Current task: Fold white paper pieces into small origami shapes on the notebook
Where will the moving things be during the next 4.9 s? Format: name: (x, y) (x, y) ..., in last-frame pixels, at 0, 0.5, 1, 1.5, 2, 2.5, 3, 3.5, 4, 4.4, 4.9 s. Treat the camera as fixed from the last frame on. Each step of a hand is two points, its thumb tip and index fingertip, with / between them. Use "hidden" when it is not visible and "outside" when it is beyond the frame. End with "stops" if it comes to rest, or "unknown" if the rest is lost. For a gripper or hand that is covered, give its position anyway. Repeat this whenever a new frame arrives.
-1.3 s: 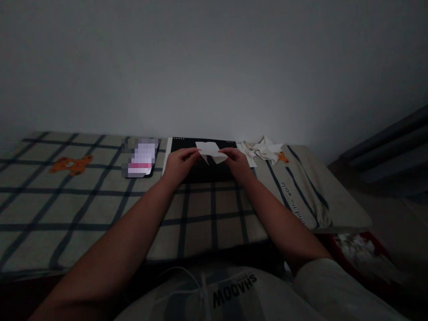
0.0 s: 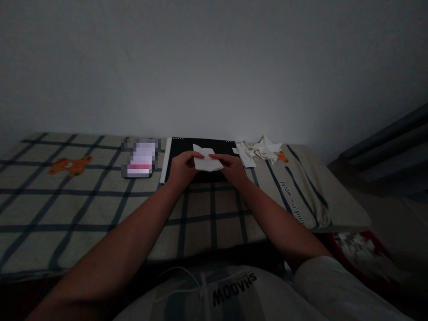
white paper sheet: (207, 160) (205, 146) (206, 151) (206, 158) (208, 166) (204, 165) (206, 166) (207, 169) (208, 164) (207, 169) (208, 171)
left hand: (203, 166)/(203, 158) (205, 161)/(204, 157) (208, 160)/(200, 146) (207, 160)/(204, 153) (207, 161)/(203, 162) (202, 154)/(201, 155) (202, 155)/(201, 156) (204, 160)/(203, 161) (201, 157)/(200, 158) (206, 160)/(205, 160) (206, 161)/(205, 162)
right hand: (214, 164)/(209, 157) (217, 159)/(214, 160) (216, 156)/(215, 150) (216, 157)/(215, 159) (214, 160)/(213, 161) (213, 160)/(212, 160) (214, 157)/(213, 160) (214, 159)/(214, 163) (214, 159)/(214, 162) (211, 163)/(210, 165) (212, 159)/(210, 161)

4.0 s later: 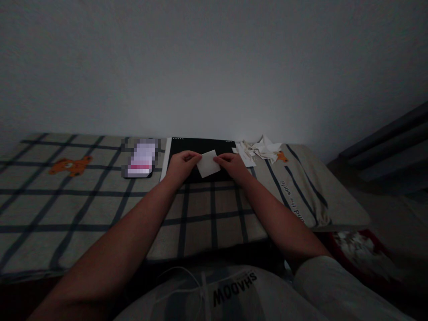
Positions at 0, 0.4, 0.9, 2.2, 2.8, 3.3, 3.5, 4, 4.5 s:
white paper sheet: (208, 164) (207, 169) (208, 171) (203, 171) (205, 172) (204, 173) (206, 174) (203, 172) (204, 167)
left hand: (201, 157)/(200, 158) (206, 160)/(205, 160) (206, 161)/(205, 162) (207, 161)/(207, 162) (207, 161)/(205, 162) (208, 163)/(207, 163) (209, 164)/(209, 165) (206, 161)/(206, 161) (204, 157)/(203, 155)

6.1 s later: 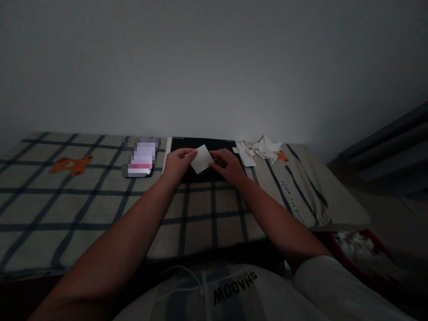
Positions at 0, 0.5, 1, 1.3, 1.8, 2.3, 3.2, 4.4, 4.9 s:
left hand: (197, 152)/(196, 151) (199, 153)/(198, 152) (202, 158)/(201, 149) (202, 158)/(200, 149) (202, 159)/(201, 149) (202, 160)/(203, 153) (201, 158)/(202, 150) (203, 161)/(205, 156) (203, 157)/(202, 152)
right hand: (211, 165)/(209, 153) (209, 169)/(206, 163) (211, 168)/(206, 165) (210, 169)/(206, 168) (211, 164)/(210, 164) (213, 166)/(206, 162) (214, 160)/(211, 159) (216, 158)/(213, 158) (211, 163)/(209, 161)

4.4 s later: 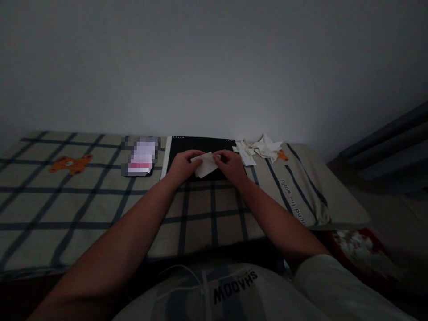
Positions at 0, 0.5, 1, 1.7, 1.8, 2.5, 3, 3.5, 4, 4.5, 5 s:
white paper sheet: (205, 164) (203, 162) (205, 161) (205, 151) (205, 150) (204, 153) (206, 152) (205, 153) (206, 154) (209, 152) (207, 147)
left hand: (203, 160)/(204, 155) (203, 156)/(202, 151) (203, 155)/(203, 153) (205, 161)/(208, 158) (205, 162)/(208, 153) (199, 151)/(192, 137) (203, 153)/(193, 135) (203, 153)/(198, 138) (205, 156)/(199, 147) (201, 151)/(200, 149) (195, 148)/(196, 152)
right hand: (215, 157)/(213, 157) (211, 162)/(209, 160) (211, 160)/(213, 158) (214, 158)/(215, 159) (214, 158)/(216, 159) (214, 149)/(215, 150) (209, 156)/(210, 147) (212, 154)/(210, 149) (210, 157)/(211, 152) (215, 152)/(216, 152) (224, 146)/(223, 147)

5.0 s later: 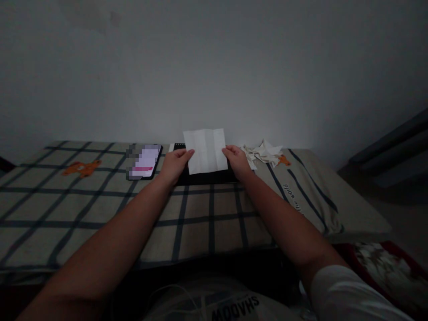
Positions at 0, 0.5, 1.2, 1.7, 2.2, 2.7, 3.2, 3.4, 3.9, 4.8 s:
white paper sheet: (206, 151) (207, 153) (209, 162) (202, 173) (206, 168) (206, 170) (207, 174) (208, 174) (207, 163) (208, 156)
left hand: (194, 151)/(195, 156) (192, 152)/(192, 151) (197, 162)/(198, 152) (205, 161)/(204, 165) (201, 155)/(200, 159) (201, 156)/(200, 158) (197, 152)/(198, 154) (197, 153)/(198, 155) (201, 156)/(200, 159) (202, 161)/(201, 162)
right hand: (222, 150)/(222, 151) (224, 151)/(224, 148) (222, 152)/(222, 145) (214, 154)/(214, 149) (212, 157)/(213, 159) (212, 158)/(213, 160) (212, 161)/(212, 162) (213, 160)/(212, 161) (213, 156)/(213, 157) (216, 153)/(217, 155)

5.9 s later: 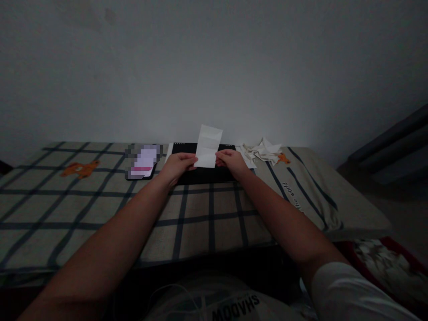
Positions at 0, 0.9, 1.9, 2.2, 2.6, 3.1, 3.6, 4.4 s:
white paper sheet: (208, 147) (202, 151) (202, 172) (202, 171) stops
left hand: (199, 160)/(198, 157) (189, 153)/(191, 154) (202, 178)/(203, 172) (198, 180)/(200, 173) (196, 170)/(198, 173) (197, 165)/(195, 167) (199, 166)/(196, 163) (198, 165)/(197, 163)
right hand: (215, 154)/(216, 156) (217, 153)/(216, 153) (209, 178)/(207, 176) (210, 175)/(208, 176) (212, 168)/(212, 171) (213, 166)/(211, 167) (215, 168)/(215, 167) (214, 162)/(213, 159)

